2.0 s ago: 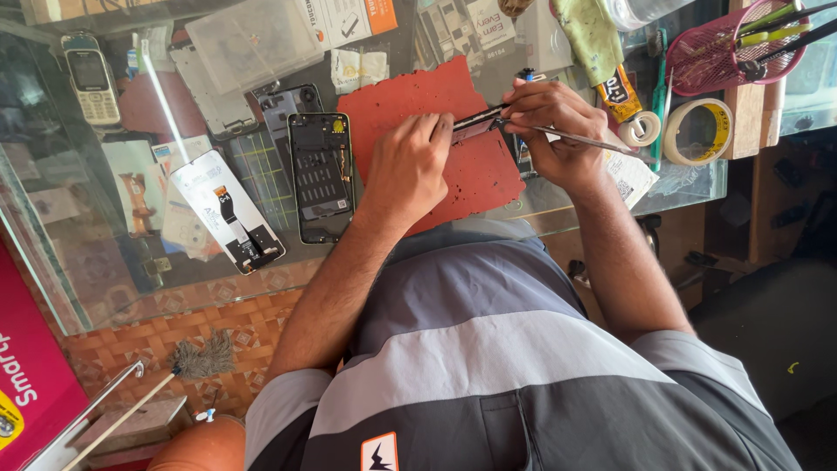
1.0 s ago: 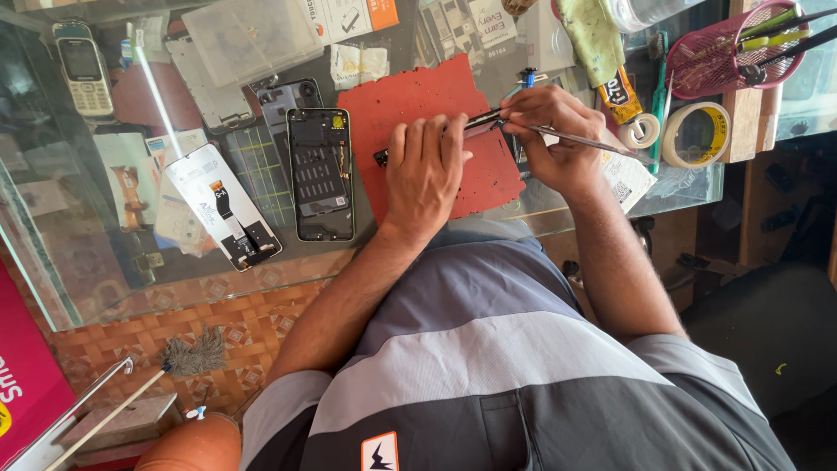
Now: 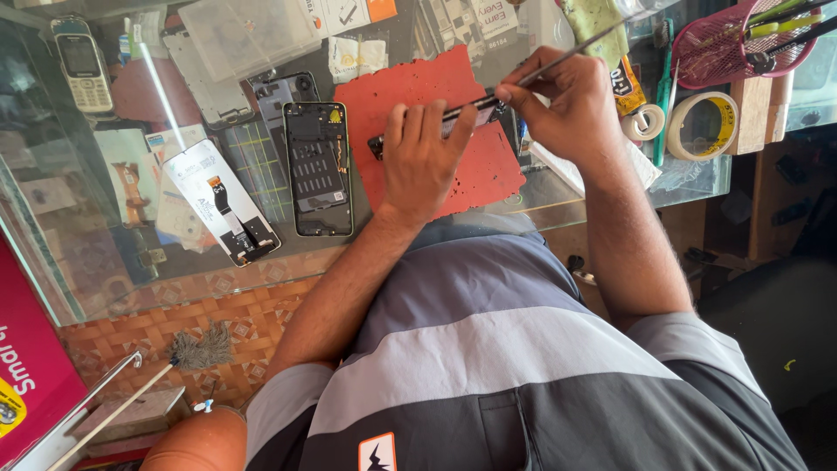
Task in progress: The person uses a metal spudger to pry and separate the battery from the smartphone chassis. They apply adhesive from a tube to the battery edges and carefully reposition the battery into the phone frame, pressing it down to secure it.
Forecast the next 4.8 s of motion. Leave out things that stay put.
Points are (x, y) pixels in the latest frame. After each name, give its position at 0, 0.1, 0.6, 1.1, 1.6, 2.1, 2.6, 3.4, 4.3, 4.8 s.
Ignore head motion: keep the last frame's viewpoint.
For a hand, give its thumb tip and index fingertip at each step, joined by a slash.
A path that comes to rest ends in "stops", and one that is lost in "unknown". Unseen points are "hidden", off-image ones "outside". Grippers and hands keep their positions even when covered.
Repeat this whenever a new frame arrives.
long metal spudger: (565, 58) (556, 41) (538, 27) (580, 90) (556, 85) (559, 45) (560, 109) (581, 136) (569, 105) (570, 91)
left hand: (454, 125)/(464, 102) (469, 129)/(462, 94) (470, 128)/(463, 84) (472, 129)/(468, 96) (469, 125)/(470, 100) (462, 123)/(472, 104) (467, 128)/(442, 104) (448, 127)/(439, 131) (454, 130)/(444, 131) (454, 132)/(443, 131)
right hand: (503, 89)/(512, 85) (497, 78)/(507, 73) (496, 65)/(507, 63) (505, 98)/(516, 93) (497, 97)/(513, 91) (499, 98)/(512, 91) (506, 115)/(515, 107) (517, 123)/(522, 120) (505, 117)/(523, 111) (503, 113)/(519, 111)

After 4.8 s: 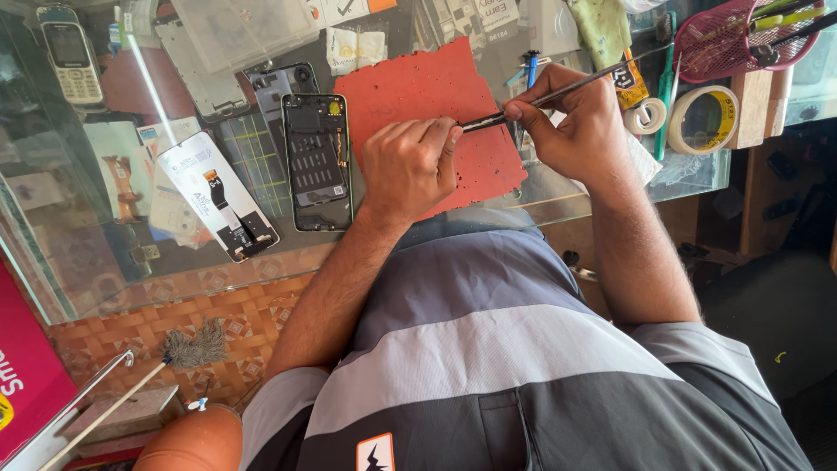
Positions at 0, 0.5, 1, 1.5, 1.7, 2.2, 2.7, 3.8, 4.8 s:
black smartphone chassis with white battery: (449, 131) (449, 130) (448, 113) (453, 121) (466, 130) (468, 134) (465, 126) stops
long metal spudger: (575, 86) (566, 96) (559, 88) (558, 34) (546, 33) (562, 35) (588, 34) (596, 62) (594, 61)
left hand: (458, 128)/(446, 127) (456, 128)/(446, 127) (472, 127)/(450, 88) (485, 159)/(485, 93) (493, 173)/(486, 98) (454, 199)/(437, 77) (428, 145)/(393, 84) (419, 127)/(412, 113) (425, 136)/(411, 120)
right hand: (507, 108)/(524, 106) (510, 110)/(524, 109) (510, 90)/(520, 86) (509, 71)/(524, 74) (509, 69)/(529, 78) (516, 74)/(529, 76) (530, 67)/(534, 68) (530, 77)/(534, 74) (528, 77)/(532, 74)

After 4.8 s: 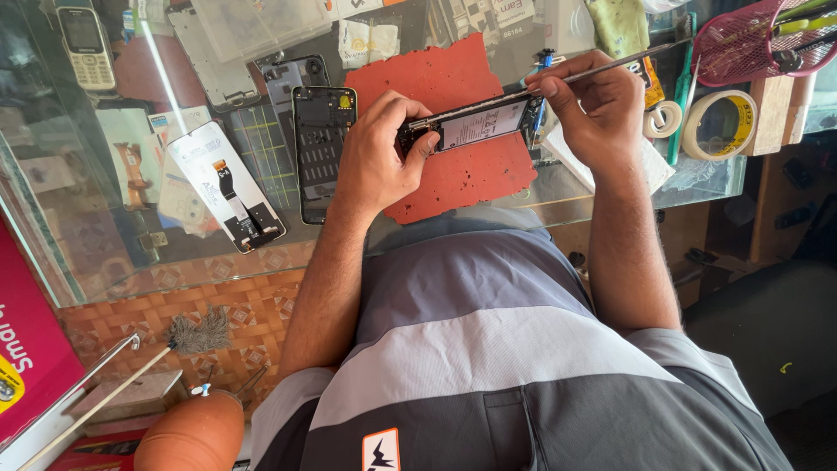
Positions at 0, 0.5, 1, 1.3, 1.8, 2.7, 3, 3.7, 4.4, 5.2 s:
long metal spudger: (611, 65) (612, 71) (613, 72) (615, 64) (608, 75) (590, 41) (582, 48) (591, 135) (618, 58) (644, 137)
left hand: (437, 136)/(424, 119) (430, 132)/(425, 119) (441, 131)/(422, 122) (490, 146)/(462, 93) (479, 141)/(496, 102) (484, 142)/(507, 107) (483, 140)/(508, 108) (486, 134)/(508, 106) stops
right hand: (543, 80)/(547, 76) (543, 84)/(549, 81) (543, 85)/(547, 82) (541, 86)/(546, 81) (539, 95)/(540, 86) (534, 84)/(546, 84) (538, 86)/(548, 91) (536, 117)/(538, 114) (622, 92)/(635, 94) (603, 130)/(632, 128)

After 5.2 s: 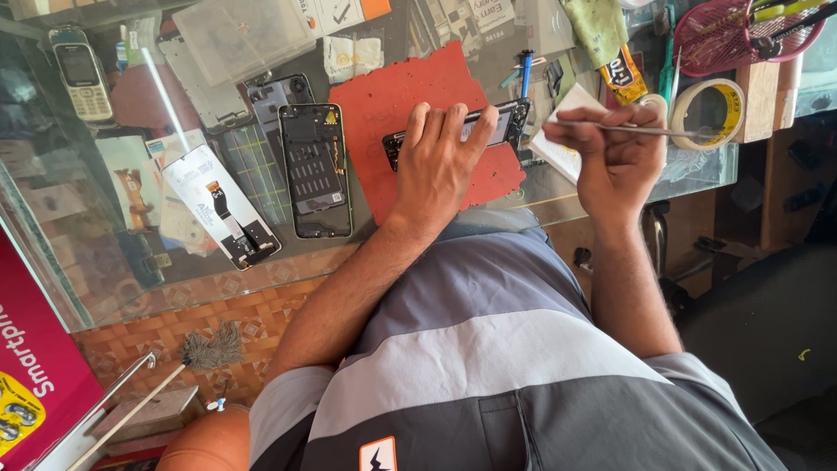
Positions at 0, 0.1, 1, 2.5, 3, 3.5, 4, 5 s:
black smartphone chassis with white battery: (456, 135) (455, 134) (454, 136) (453, 137) (455, 137) (456, 138) (456, 137) (465, 160)
long metal spudger: (625, 130) (613, 132) (588, 143) (625, 110) (601, 132) (585, 141) (600, 121) (561, 110)
left hand: (462, 136)/(487, 106) (460, 135)/(486, 106) (460, 135)/(486, 105) (462, 136)/(482, 105) (461, 137)/(486, 106) (463, 140)/(484, 107) (460, 137)/(483, 106) (473, 161)/(465, 137)
right hand: (585, 124)/(612, 121) (565, 127)/(592, 117) (542, 127)/(558, 123) (559, 104)/(585, 99) (540, 112)/(559, 113) (527, 112)/(540, 116) (538, 107)/(548, 105) (541, 117)/(548, 100)

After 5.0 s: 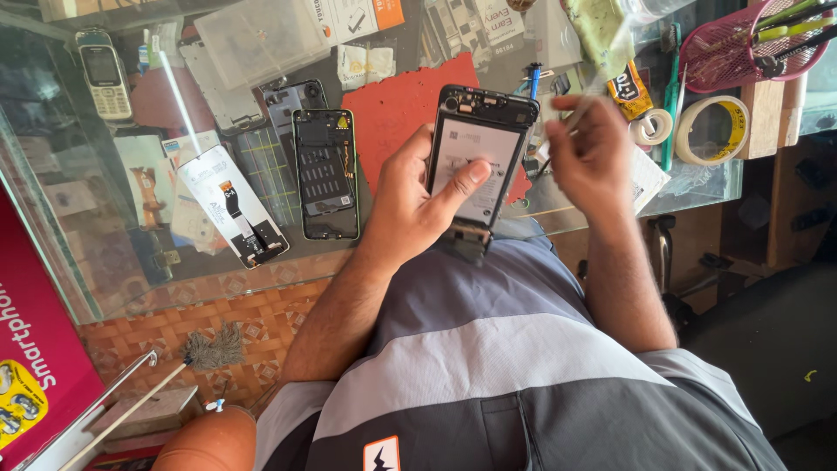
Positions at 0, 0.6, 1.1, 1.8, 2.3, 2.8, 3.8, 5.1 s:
black smartphone chassis with white battery: (476, 164) (476, 174) (481, 170) (488, 148) (466, 144) (474, 185) (418, 185) (403, 170)
long metal spudger: (572, 118) (509, 108) (509, 108) (509, 108) (509, 108) (509, 108) (509, 108) (535, 125)
thin black adhesive strip: hidden hidden hidden (503, 165) hidden hidden (476, 118) (468, 117)
left hand: (483, 165)/(476, 141) (488, 179)/(471, 163) (493, 178)/(473, 167) (492, 157)/(484, 137) (476, 147)/(465, 133) (488, 185)/(486, 164) (420, 176)/(419, 164) (398, 146)/(403, 132)
right hand: (551, 125)/(559, 109) (547, 128)/(556, 106) (528, 135)/(538, 135) (513, 179)/(528, 169) (556, 224)/(560, 220) (556, 134)/(574, 148) (485, 122)/(506, 109) (592, 85)/(578, 80)

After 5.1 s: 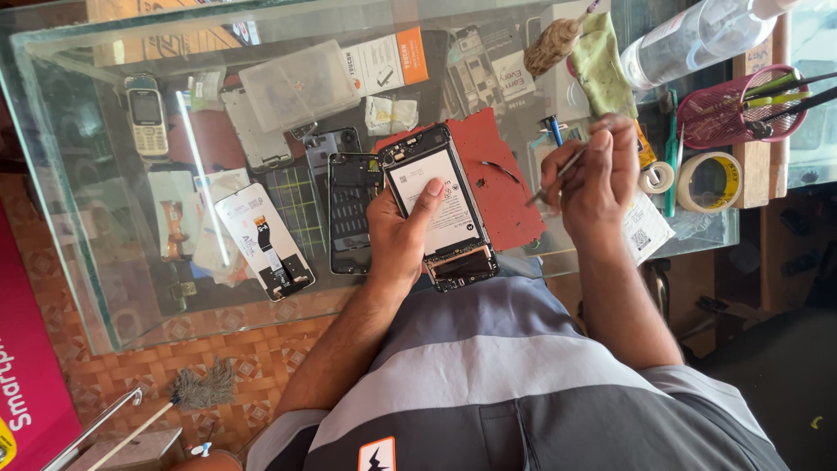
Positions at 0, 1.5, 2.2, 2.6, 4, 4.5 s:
black smartphone chassis with white battery: (437, 207) (463, 221) (470, 220) (453, 210) (433, 208) (435, 211)
long metal spudger: (565, 170) (584, 284) (594, 322) (582, 157) (636, 267) (597, 268)
left hand: (434, 185)/(437, 173) (472, 216)/(475, 205) (481, 214)/(481, 211) (444, 194)/(451, 188) (481, 222)/(447, 185) (480, 220)/(461, 183)
right hand: (607, 140)/(595, 135) (521, 224)/(540, 226) (539, 249)/(550, 244) (600, 171)/(603, 169) (546, 236)/(566, 230) (532, 232)/(554, 230)

